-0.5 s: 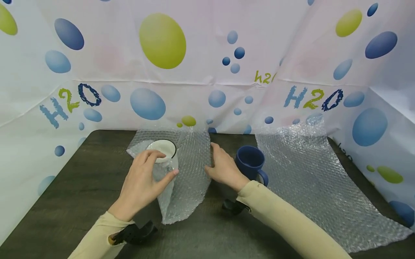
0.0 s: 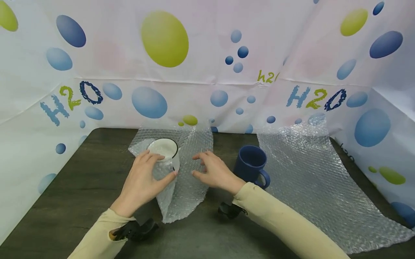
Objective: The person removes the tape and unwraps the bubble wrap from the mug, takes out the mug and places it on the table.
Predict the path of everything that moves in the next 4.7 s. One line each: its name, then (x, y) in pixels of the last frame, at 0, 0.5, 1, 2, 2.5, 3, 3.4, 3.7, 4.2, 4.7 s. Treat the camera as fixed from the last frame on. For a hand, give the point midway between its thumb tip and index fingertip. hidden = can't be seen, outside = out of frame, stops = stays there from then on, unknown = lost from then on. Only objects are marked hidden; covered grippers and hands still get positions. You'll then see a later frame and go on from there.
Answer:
white mug with black rim: (165, 155) (165, 155) (165, 155) (165, 155) (165, 155) (165, 155) (165, 155) (165, 155) (165, 155) (146, 158)
clear bubble wrap sheet: (184, 171) (179, 168) (176, 165) (163, 160) (152, 160) (145, 163) (140, 171) stops
left hand: (168, 166) (148, 163) (128, 158) (98, 158) (83, 166) (77, 175) (79, 169) (105, 161) (134, 162) (136, 155)
right hand: (192, 166) (192, 178) (192, 180) (176, 178) (168, 176) (166, 174) (176, 175) (192, 181) (207, 184) (215, 186)

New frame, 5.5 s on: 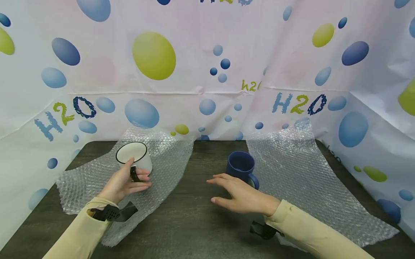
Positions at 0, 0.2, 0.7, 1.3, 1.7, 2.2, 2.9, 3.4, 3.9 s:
white mug with black rim: (134, 160) (134, 160) (139, 158) (138, 152) (150, 154) (171, 157) (196, 167) (204, 173) (200, 168)
left hand: (142, 167) (142, 166) (137, 167) (128, 162) (137, 162) (157, 168) (178, 173) (186, 177) (185, 176)

